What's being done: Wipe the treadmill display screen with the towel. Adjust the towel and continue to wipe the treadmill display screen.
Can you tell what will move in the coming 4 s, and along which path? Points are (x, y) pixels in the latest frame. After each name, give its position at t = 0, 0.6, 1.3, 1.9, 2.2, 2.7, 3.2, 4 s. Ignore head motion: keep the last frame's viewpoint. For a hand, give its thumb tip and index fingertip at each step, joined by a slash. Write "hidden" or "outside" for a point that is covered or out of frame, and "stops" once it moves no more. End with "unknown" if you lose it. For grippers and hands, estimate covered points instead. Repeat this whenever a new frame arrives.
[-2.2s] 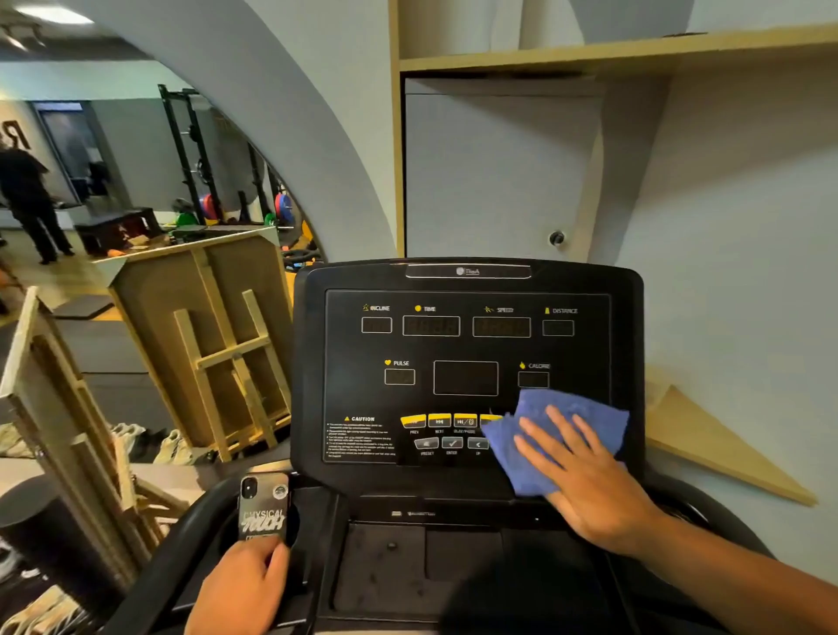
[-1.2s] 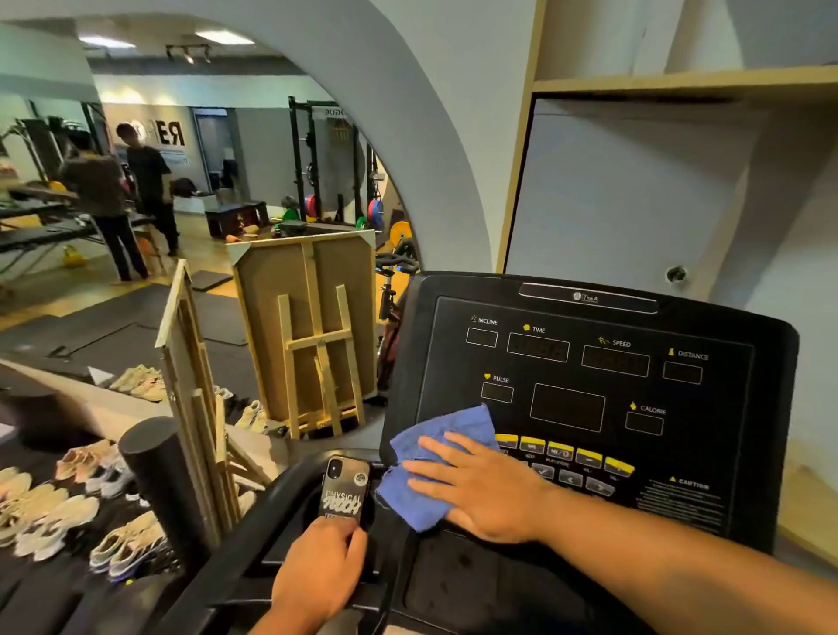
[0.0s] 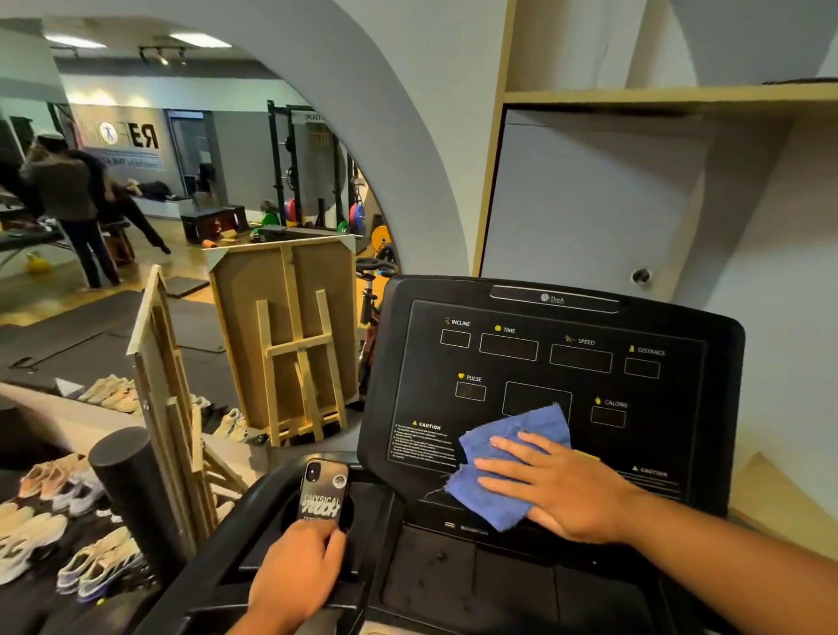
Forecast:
blue towel: (508, 462) (577, 460) (658, 521) (411, 437) (332, 410) (399, 559) (389, 588) (392, 584)
left hand: (339, 525)/(335, 547) (342, 526)/(345, 540) (340, 528)/(336, 554) (336, 528)/(325, 556) (322, 489)/(335, 490) (350, 481)/(380, 487) (362, 511)/(355, 542) (346, 569)/(357, 526)
right hand: (519, 509)/(484, 477) (586, 507)/(549, 467) (658, 573)/(622, 509) (414, 482)/(391, 456) (350, 414)/(343, 429) (413, 473)/(385, 480) (396, 532)/(382, 494) (423, 567)/(398, 513)

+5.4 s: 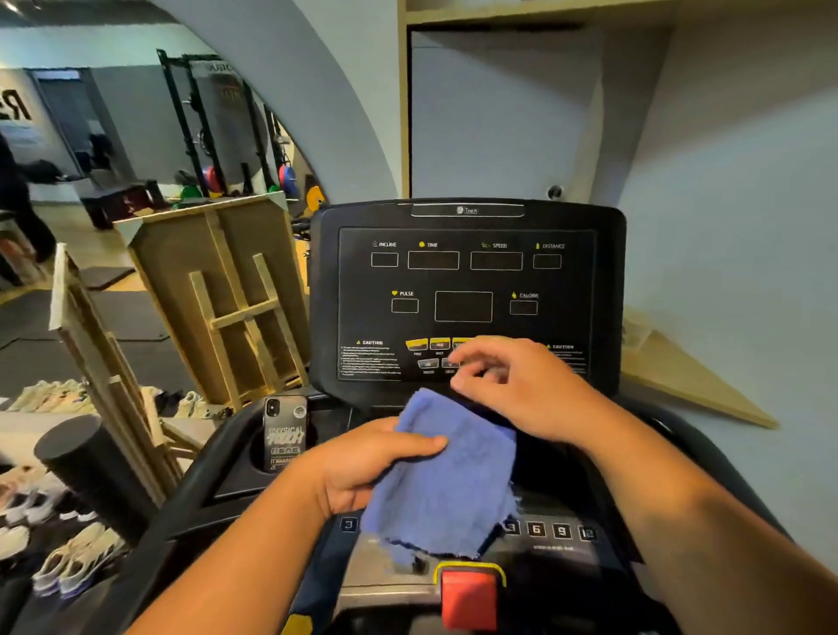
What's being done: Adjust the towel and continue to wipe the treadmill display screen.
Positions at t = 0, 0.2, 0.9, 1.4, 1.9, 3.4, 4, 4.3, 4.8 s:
blue towel: (443, 479) (416, 401) (380, 278) hidden hidden (488, 224) (566, 264) (559, 269) (550, 342)
left hand: (450, 447)/(463, 447) (413, 376)/(424, 381) (411, 298)/(394, 251) unknown
right hand: (453, 382)/(445, 365) (563, 427)/(557, 430) (598, 474)/(607, 497) unknown

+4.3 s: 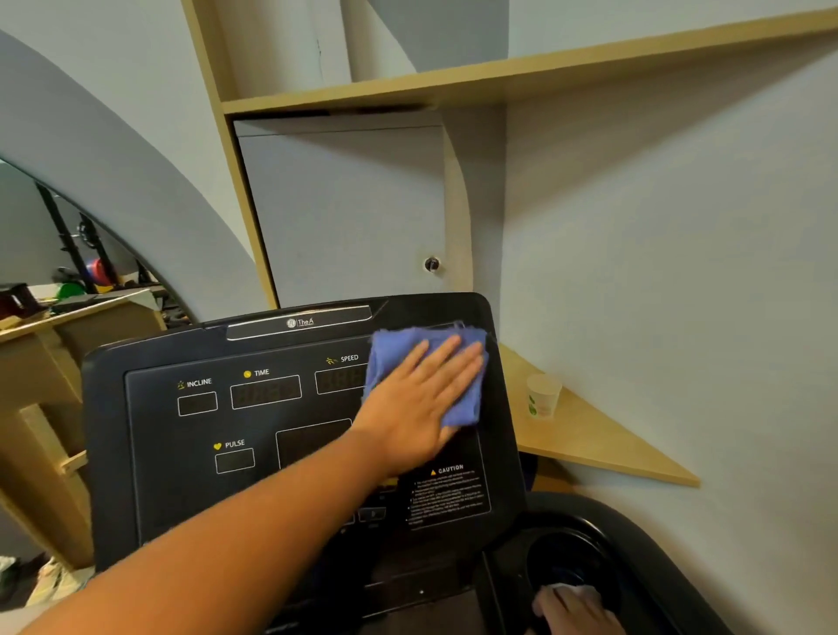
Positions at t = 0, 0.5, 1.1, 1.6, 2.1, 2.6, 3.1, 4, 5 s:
blue towel: (426, 374) (433, 466) (415, 467) (400, 490) (404, 443) (134, 409) (132, 527) (170, 585) (429, 328)
left hand: (461, 409)/(471, 353) (460, 520)/(478, 458) (442, 513)/(462, 455) (436, 549)/(449, 482) (453, 481)/(448, 419) (199, 427)/(176, 374) (192, 553)/(189, 484) outside/(235, 556) (478, 350)/(473, 300)
right hand: (524, 595)/(518, 573) (527, 627)/(521, 605) (525, 626)/(526, 611) (525, 628)/(528, 612) (521, 626)/(521, 609) (513, 620)/(520, 614) (502, 612)/(511, 612) (516, 623)/(519, 625) outside/(530, 629)

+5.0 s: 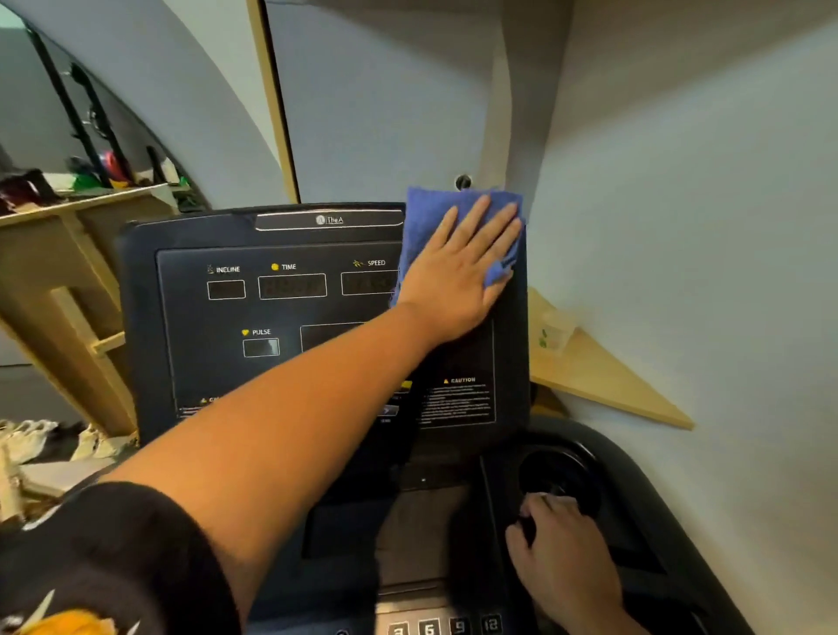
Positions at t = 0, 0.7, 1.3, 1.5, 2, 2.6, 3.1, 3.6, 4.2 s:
blue towel: (460, 241) (475, 358) (480, 379) (428, 420) (396, 405) (293, 431) (158, 288) (176, 466) (187, 255)
left hand: (507, 269)/(509, 217) (503, 406)/(534, 367) (504, 433)/(528, 387) (439, 475)/(472, 439) (401, 462)/(437, 427) (298, 485)/(333, 442) (203, 320)/(201, 270) (215, 504)/(224, 444) (243, 276)/(233, 227)
right hand: (512, 523)/(515, 520) (512, 522)/(512, 512) (509, 532)/(514, 537) (512, 527)/(517, 529) (508, 514)/(507, 505) (507, 517)/(511, 518) (503, 511)/(505, 518) (502, 511)/(504, 512) (502, 517)/(506, 525)

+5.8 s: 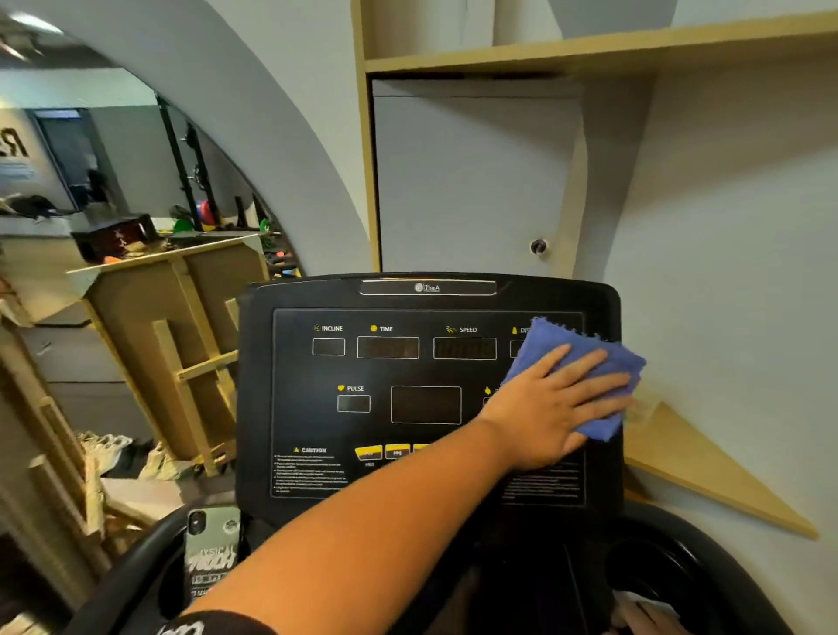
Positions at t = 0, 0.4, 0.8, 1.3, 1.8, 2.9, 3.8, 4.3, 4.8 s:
blue towel: hidden hidden hidden (367, 399) (595, 422) (306, 471) (567, 531) (589, 617) (182, 579)

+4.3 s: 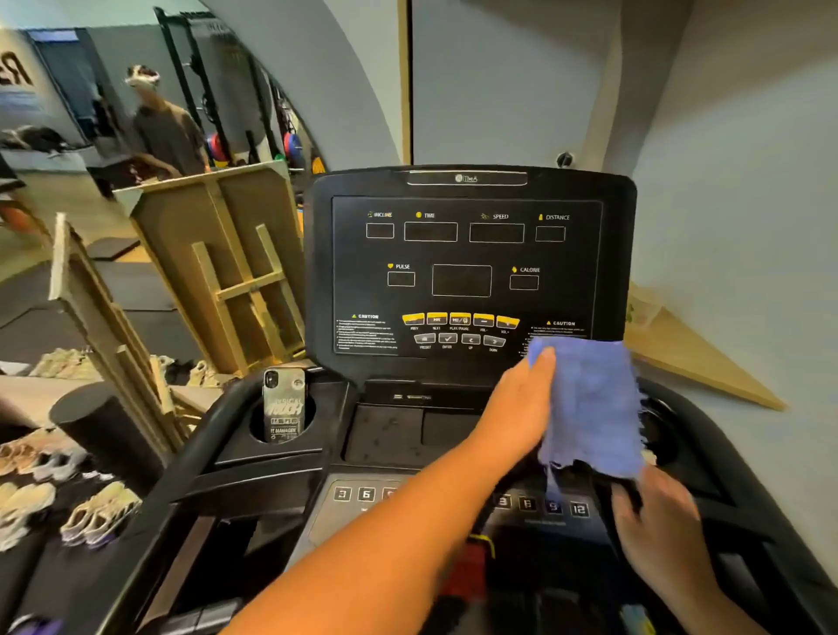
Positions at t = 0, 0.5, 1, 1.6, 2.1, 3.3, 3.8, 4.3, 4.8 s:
blue towel: (587, 406) (290, 377) (380, 521) (351, 522) (329, 530) (469, 501) (505, 503) (563, 523) (337, 512)
left hand: (546, 354)/(570, 367) (294, 388)/(312, 382) (418, 578)/(421, 510) (403, 544)/(375, 484) (377, 552)/(348, 496) (529, 544)/(501, 473) (538, 552)/(529, 483) (607, 576)/(602, 505) (378, 547)/(365, 483)
right hand: (626, 493)/(624, 483) (662, 584)/(647, 594) (663, 576)/(648, 605) (647, 579)/(644, 598) (647, 577)/(651, 612) (647, 582)/(653, 622) (647, 580)/(648, 611) (648, 584)/(651, 617) (643, 580)/(652, 618)

